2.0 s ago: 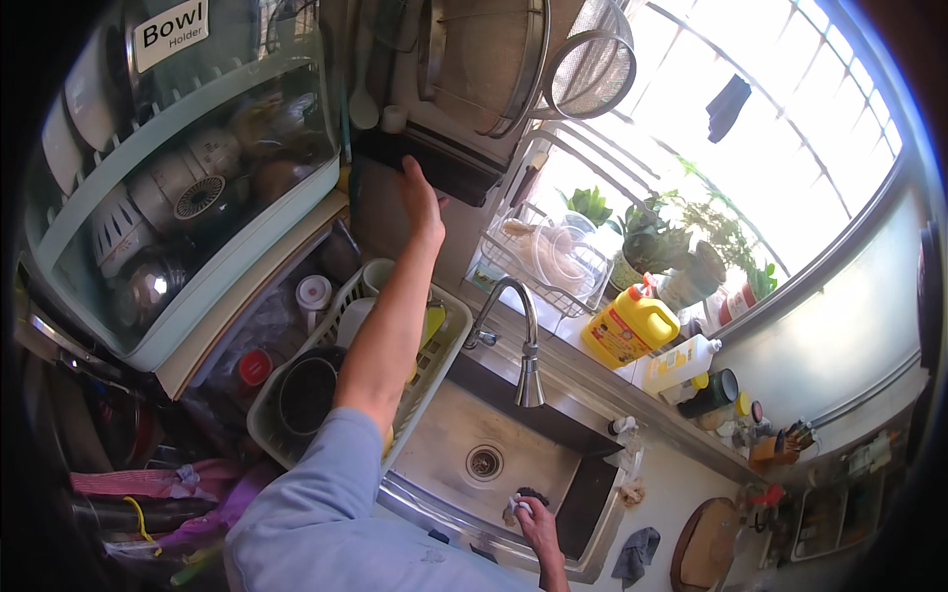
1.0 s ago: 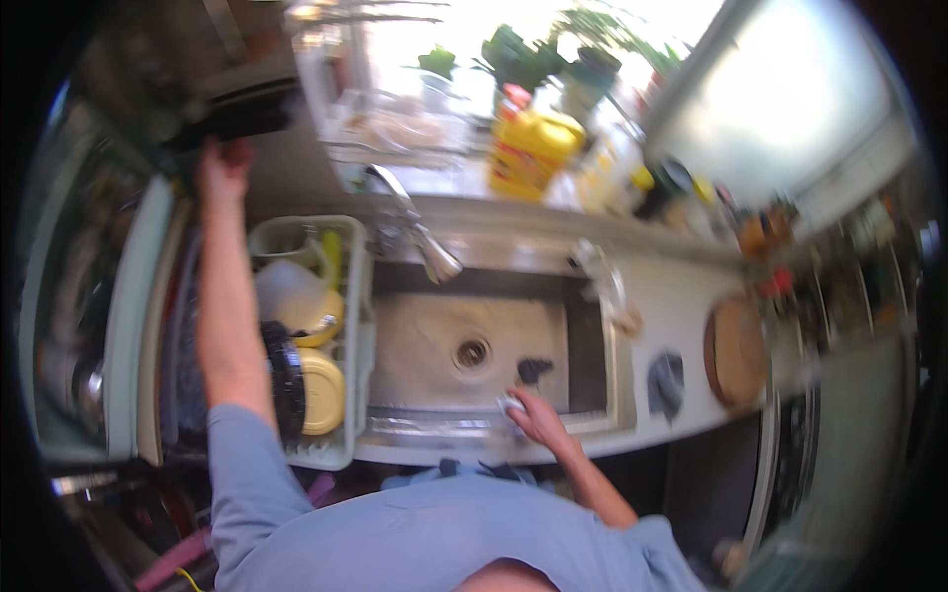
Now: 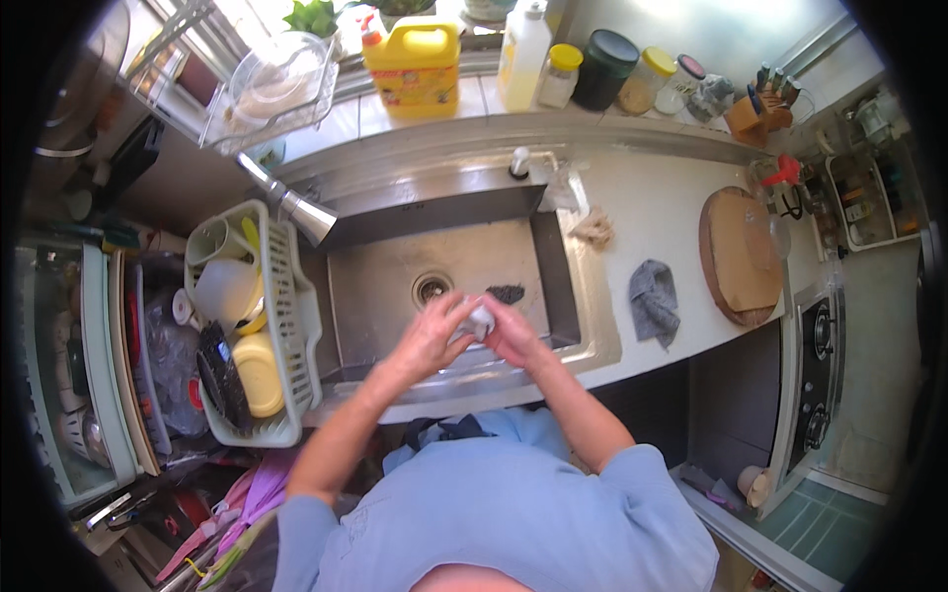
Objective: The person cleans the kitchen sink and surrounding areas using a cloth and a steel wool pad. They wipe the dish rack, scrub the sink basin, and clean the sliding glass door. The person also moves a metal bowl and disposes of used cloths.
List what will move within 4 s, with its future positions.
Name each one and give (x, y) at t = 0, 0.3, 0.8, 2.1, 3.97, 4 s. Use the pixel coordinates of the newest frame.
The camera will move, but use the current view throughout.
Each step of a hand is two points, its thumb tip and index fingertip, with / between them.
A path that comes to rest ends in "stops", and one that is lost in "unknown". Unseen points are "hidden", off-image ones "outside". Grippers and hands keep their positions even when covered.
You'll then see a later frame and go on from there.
small white cloth: (478, 321) (446, 325) (416, 348) (393, 326) (376, 259) (378, 260)
crumpled grayish-white cloth: (558, 192) (558, 192) (550, 195) (417, 303) hidden hidden
left hand: (463, 327)/(471, 302) (431, 338)/(428, 336) (405, 352)/(402, 350) (382, 331)/(386, 331) (351, 263)/(359, 253) (352, 263)/(360, 253)
right hand: (487, 299)/(465, 300) (524, 276)/(517, 275) (560, 197)/(557, 184) (430, 306)/(420, 296) (325, 220)/(315, 213) (326, 221)/(315, 215)

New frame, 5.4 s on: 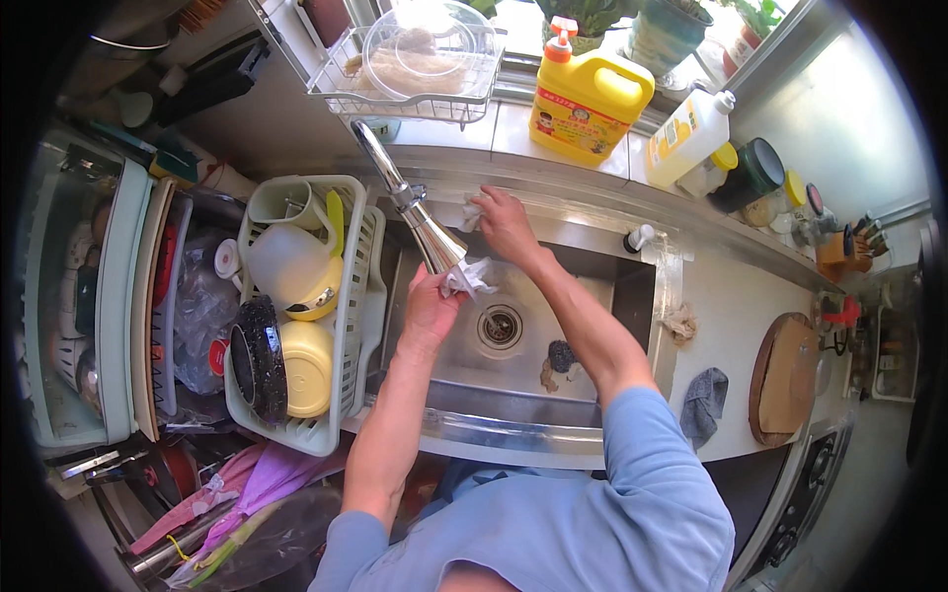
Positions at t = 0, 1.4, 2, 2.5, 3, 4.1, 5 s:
small white cloth: (468, 277) (465, 319) (474, 300) (473, 307) (485, 310) (466, 308) (460, 309)
dark steel wool pad: (561, 355) (562, 351) (590, 292) stops
brown food scraps: (548, 377) (548, 377) (545, 372) (526, 334) hidden hidden hidden
left hand: (444, 263)/(452, 254) (468, 297)/(475, 294) (481, 294)/(479, 286) (476, 293)/(475, 297) (490, 317)/(492, 297) (461, 266)/(459, 259) (469, 227)/(472, 209)
right hand: (485, 219)/(478, 198) (564, 364)/(568, 344) (541, 385)/(551, 384) (528, 333)/(528, 326) (567, 377)/(565, 373) (474, 286)/(461, 276) (461, 290)/(452, 296)

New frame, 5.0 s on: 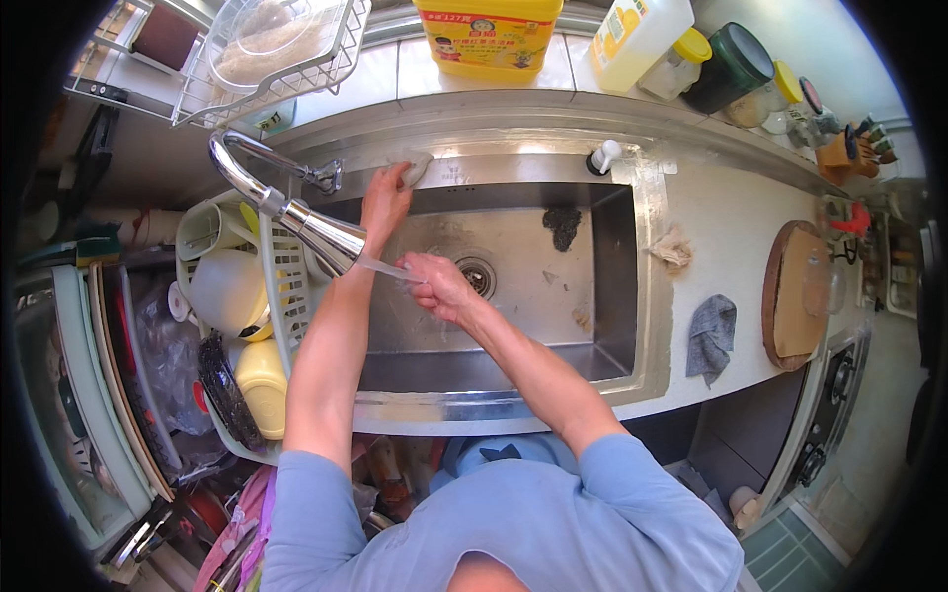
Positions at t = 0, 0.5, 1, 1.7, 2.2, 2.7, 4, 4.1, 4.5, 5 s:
small white cloth: (413, 281) (433, 250) (429, 271) (429, 274) (435, 289) (434, 279) (470, 276) (464, 278) (436, 269) (463, 291)
crumpled grayish-white cloth: (413, 167) (431, 225) (436, 263) (464, 274) (457, 283) (461, 278) hidden hidden hidden hidden
left hand: (407, 187)/(406, 166) (417, 230)/(418, 226) (415, 274)/(409, 264) (417, 284)/(426, 277) (428, 290)/(427, 285) (414, 283)/(415, 280) (459, 282)/(467, 276) (446, 283)/(452, 275) (437, 266)/(455, 256) (438, 265)/(447, 260)
right hand: (410, 261)/(403, 269) (427, 226)/(419, 223) (445, 263)/(448, 270) (468, 266)/(452, 255) (459, 289)/(453, 273) (478, 286)/(481, 276) (477, 261)/(463, 264) (473, 256)/(460, 255) (439, 275)/(437, 258) (449, 269)/(447, 244)

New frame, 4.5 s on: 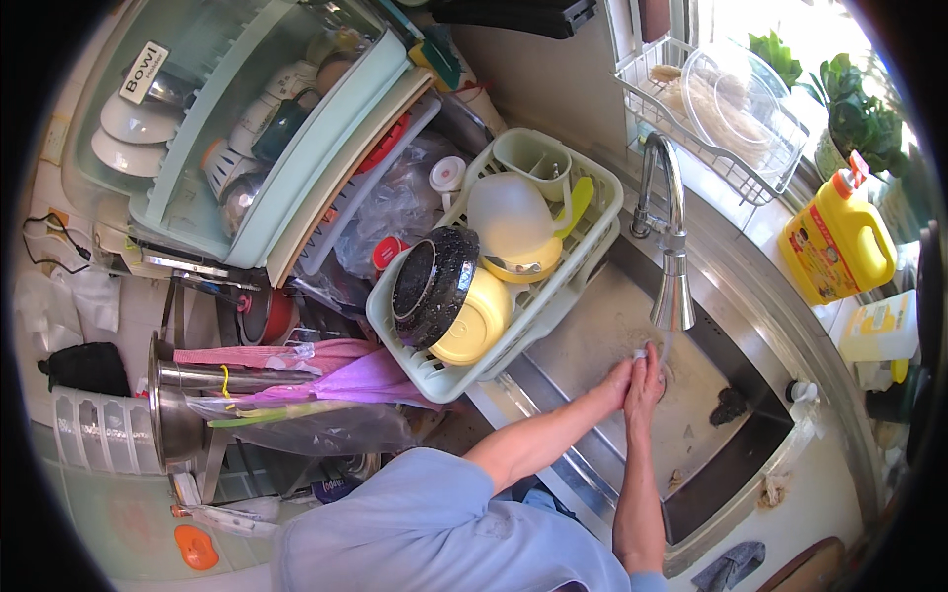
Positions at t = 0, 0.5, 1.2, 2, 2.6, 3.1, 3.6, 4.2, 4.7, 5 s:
small white cloth: (640, 355) (641, 387) (619, 384) (638, 377) (655, 371) (655, 382) (622, 382) (616, 388) (631, 382) (637, 386)
left hand: (642, 354)/(658, 359) (644, 353)/(651, 357) (625, 365)/(626, 364) (623, 373)/(621, 369) (607, 397)/(613, 376) (614, 405)/(616, 385) (613, 380)/(617, 369) (606, 373)/(615, 375) (588, 360)/(600, 360) (595, 371)/(600, 374)
right hand: (641, 362)/(648, 348) (652, 365)/(664, 347) (670, 241)/(666, 247) (629, 360)/(620, 350) (669, 357)/(656, 358) (671, 365)/(655, 375) (639, 391)/(631, 376) (634, 392)/(632, 375) (675, 392)/(671, 378) (683, 381)/(679, 367)

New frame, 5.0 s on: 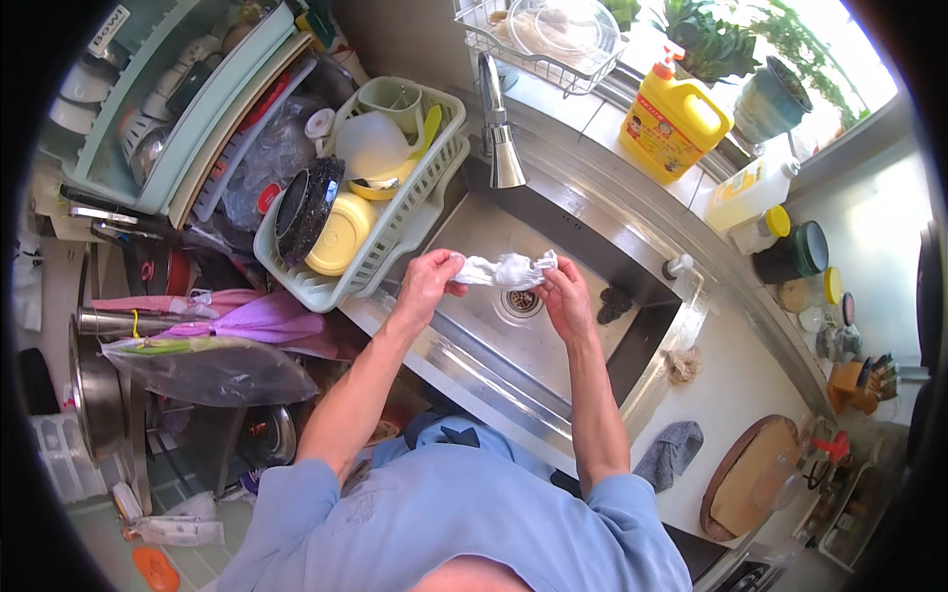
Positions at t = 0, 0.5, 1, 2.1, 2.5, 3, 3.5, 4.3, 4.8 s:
small white cloth: (505, 271) (487, 284) (508, 286) (426, 315) (267, 296) (297, 44) (194, 138) (245, 78) (255, 59)
left hand: (460, 257)/(467, 263) (443, 266)/(448, 268) (462, 285)/(458, 287) (378, 332)/(375, 321) (276, 336)/(272, 304) (140, 342)/(134, 318) (187, 332)/(185, 317) (210, 374)/(214, 365) (220, 395)/(222, 387)
right hand: (551, 262)/(545, 252) (530, 270)/(522, 261) (528, 311)/(535, 300) (431, 305)/(431, 280) (271, 315)/(275, 284) (298, 41)/(314, 28) (201, 139)/(204, 130) (246, 66)/(255, 63) (254, 64)/(261, 60)

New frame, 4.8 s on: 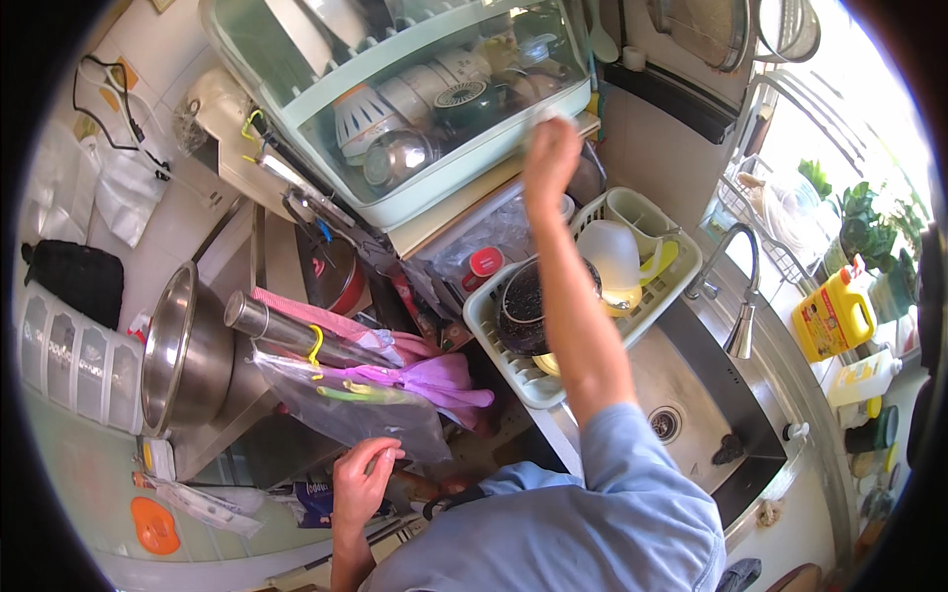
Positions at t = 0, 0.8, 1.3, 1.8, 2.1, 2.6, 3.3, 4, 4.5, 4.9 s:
small white cloth: (542, 118) (483, 155) (558, 120) (578, 96) (485, 147) (548, 120) (528, 128) (559, 116) (454, 144) (537, 117)
left hand: (389, 453)/(394, 445) (407, 334)/(407, 312) (413, 252)/(405, 216) (411, 257)/(405, 228) (413, 261)/(407, 232) (419, 256)/(411, 225) (422, 262)/(414, 237) (383, 227)/(389, 189) unknown
right hand: (543, 125)/(546, 124) (480, 164)/(485, 162) (549, 125)/(549, 125) (575, 97)/(577, 96) (498, 150)/(504, 142) (548, 120)/(546, 117) (535, 116)/(523, 117) (574, 100)/(561, 95) (463, 161)/(470, 149) (557, 112)/(541, 96)

